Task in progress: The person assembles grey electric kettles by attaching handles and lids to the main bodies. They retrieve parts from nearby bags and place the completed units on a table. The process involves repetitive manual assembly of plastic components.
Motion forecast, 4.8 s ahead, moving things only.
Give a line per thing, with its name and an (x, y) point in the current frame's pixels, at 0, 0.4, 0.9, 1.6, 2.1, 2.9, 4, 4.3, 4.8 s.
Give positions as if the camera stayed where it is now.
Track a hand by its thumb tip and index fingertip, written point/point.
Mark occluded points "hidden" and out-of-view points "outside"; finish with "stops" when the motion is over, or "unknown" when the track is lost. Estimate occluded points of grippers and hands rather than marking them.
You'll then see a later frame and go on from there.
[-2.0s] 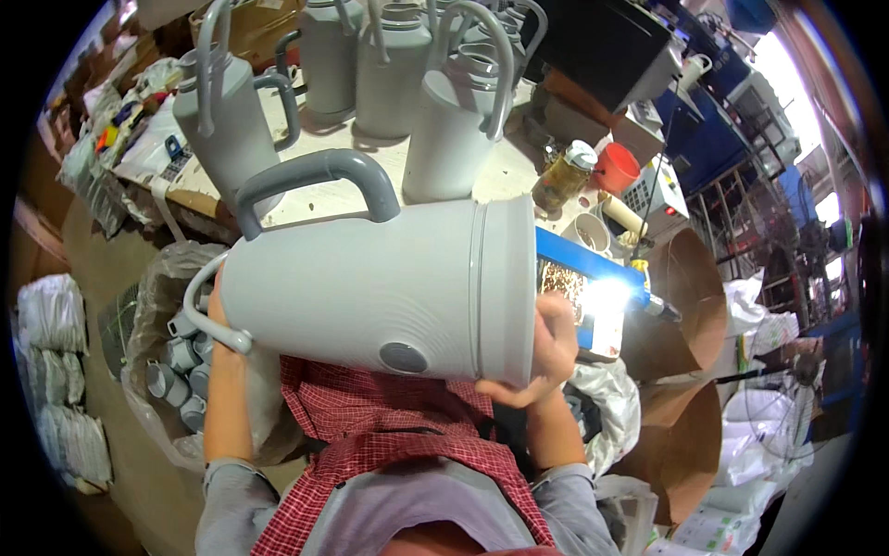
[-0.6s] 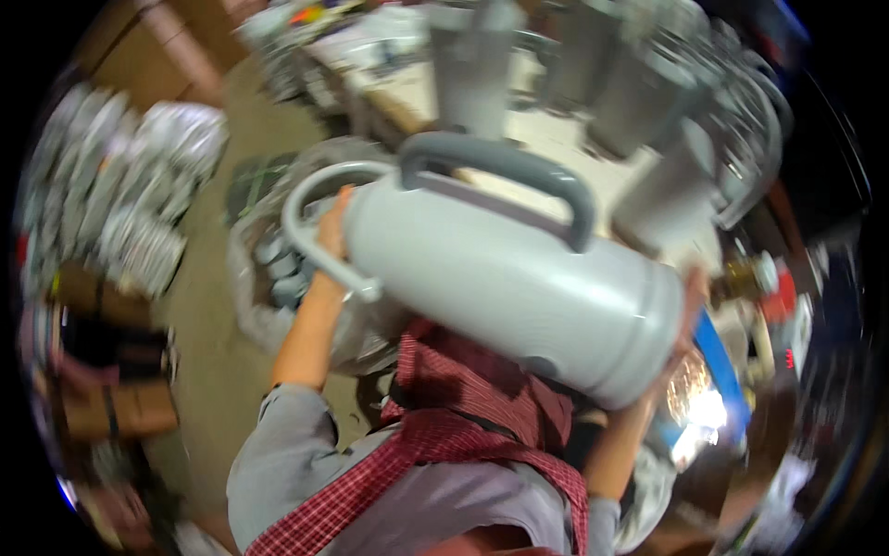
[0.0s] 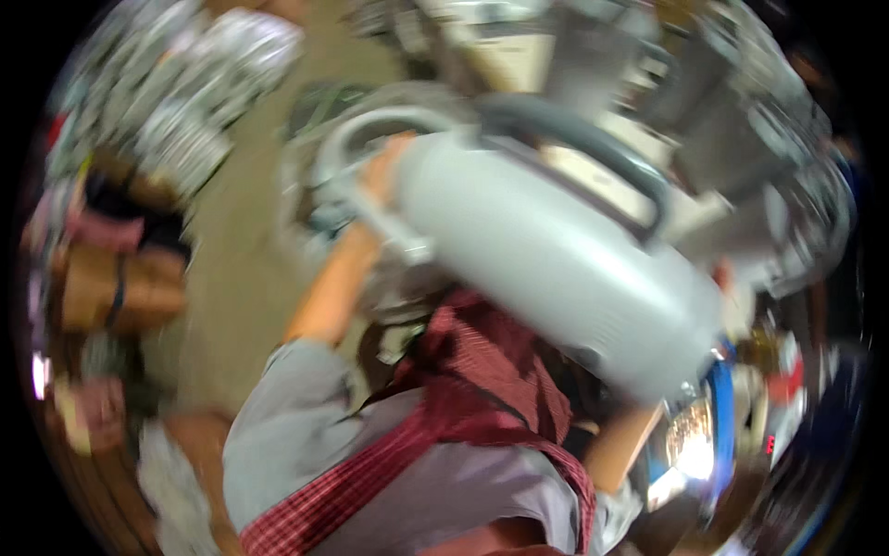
grey kettle with dark side handle: (549, 257) (581, 218) (576, 182) (665, 131) (653, 75) (659, 97) stops
grey kettle with dark side handle: (590, 58) (590, 58) (590, 58) (564, 52) (564, 32) (581, 53) stops
grey kettle body with loop handle: (733, 139) (733, 139) (733, 139) (733, 139) (733, 139) (733, 139) (785, 142) (661, 118) (557, 320)
left hand: (416, 149)/(419, 154) (378, 130)/(402, 130) (374, 62)/(410, 75) (526, 51)/(502, 25) (534, 80)/(519, 59) (719, 148)/(719, 116) outside unknown
right hand: (727, 381)/(739, 298) (673, 345)/(712, 291) (696, 250)/(669, 241) (683, 173)/(687, 185) (653, 127)/(682, 125) (496, 400)/(492, 406) (502, 357)/(501, 348) (585, 292)/(586, 280) (573, 297)/(570, 285)

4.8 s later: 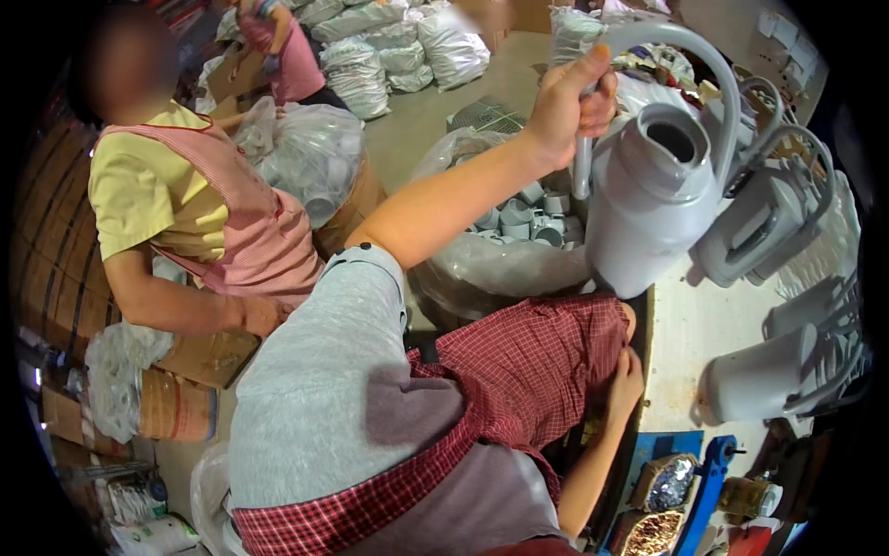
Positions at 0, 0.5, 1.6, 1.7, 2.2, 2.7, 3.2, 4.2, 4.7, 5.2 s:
grey kettle body with loop handle: (649, 206) (545, 129) (631, 368) (634, 376) (622, 449) (619, 201) (557, 259) (605, 382) (634, 358) (612, 334)
left hand: (597, 46)/(604, 96) (491, 49)/(514, 89) (625, 146)/(629, 176) (635, 156)/(639, 185) (667, 289)/(673, 307) (535, 161)/(553, 157) (519, 174)/(531, 175) (620, 231)/(651, 246) (604, 214)/(623, 226) (583, 197)/(602, 207)
right hand: (625, 351)/(624, 347) (670, 317)/(679, 306) (641, 484)/(641, 455) (637, 489)/(638, 462) (552, 533)/(572, 530) (615, 373)/(634, 366) (655, 312)/(664, 308) (670, 521)/(679, 517) (742, 458)/(742, 459) (741, 457)/(751, 450)

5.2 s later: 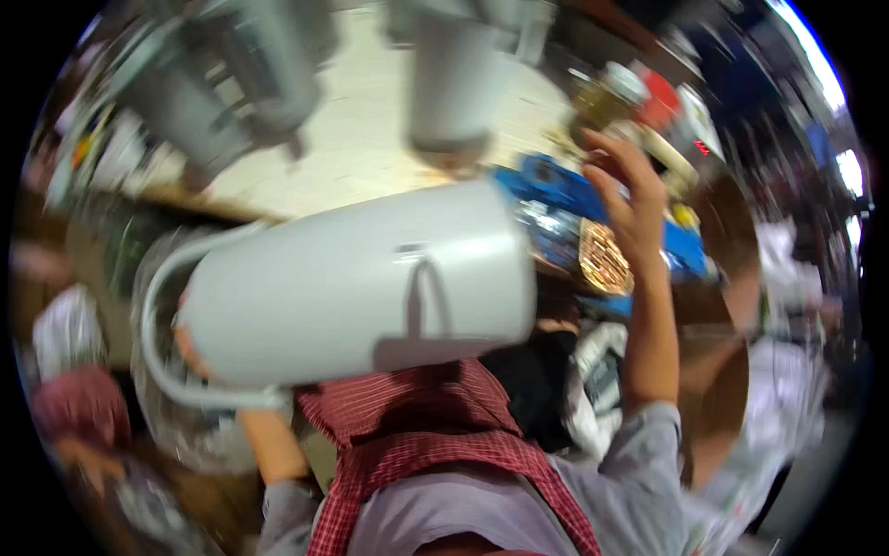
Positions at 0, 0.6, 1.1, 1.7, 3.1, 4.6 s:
grey kettle body with loop handle: (358, 285) (366, 283) (367, 262) (362, 248) (597, 203) (564, 195)
left hand: (186, 317)/(199, 281) (186, 330)/(195, 295) (191, 316)/(201, 280) (187, 300)/(203, 268) (472, 158)/(456, 137) (425, 148)/(449, 136)
right hand: (596, 168)/(593, 148) (558, 233)/(558, 229) (606, 167)/(609, 151) (577, 167)/(580, 158) (691, 276)/(684, 263) (605, 368)/(604, 374)

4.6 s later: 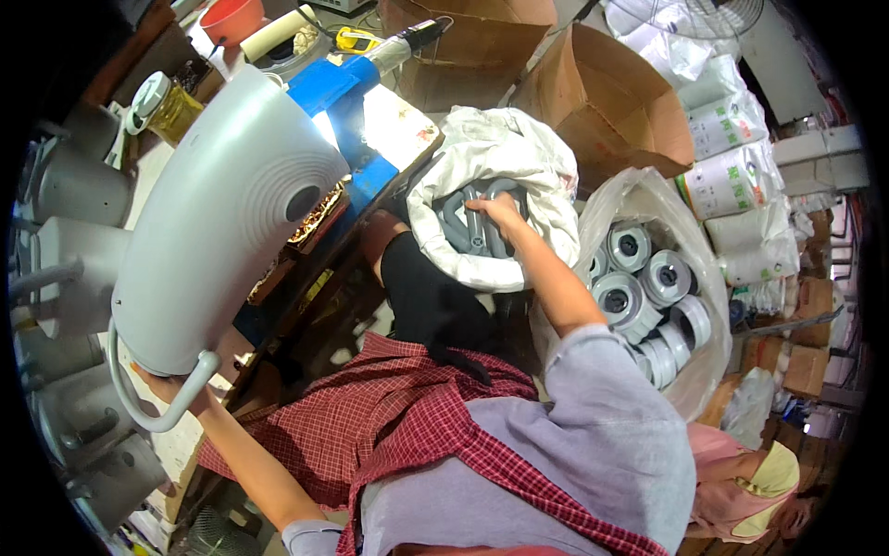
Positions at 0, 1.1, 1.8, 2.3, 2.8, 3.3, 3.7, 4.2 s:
dark grey plastic handle: hidden (480, 227) (511, 185) (609, 117) hidden hidden hidden hidden
dark grey plastic handle: hidden hidden hidden hidden (469, 216) (491, 208) (483, 204) (488, 212)
right hand: (470, 202)/(479, 202) (479, 221)/(477, 205) (535, 164)/(528, 164) (653, 115)/(623, 102) (454, 222)/(471, 214) (480, 228)/(494, 210) (468, 229)/(485, 210) (477, 233)/(484, 215)

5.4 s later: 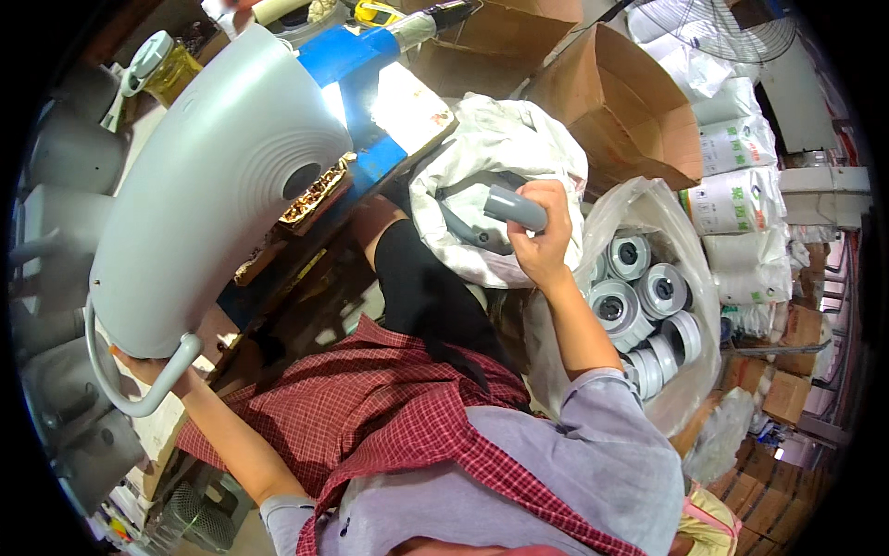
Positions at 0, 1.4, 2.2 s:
grey kettle body with loop handle: (211, 188) (153, 260) (163, 253)
dark grey plastic handle: (515, 208) (90, 254) (89, 259)
left hand: (123, 344)/(120, 319) (152, 319)/(144, 297) (140, 331)/(160, 304)
right hand: (511, 217)/(523, 201) (102, 272)/(84, 245) (95, 277)/(82, 251)

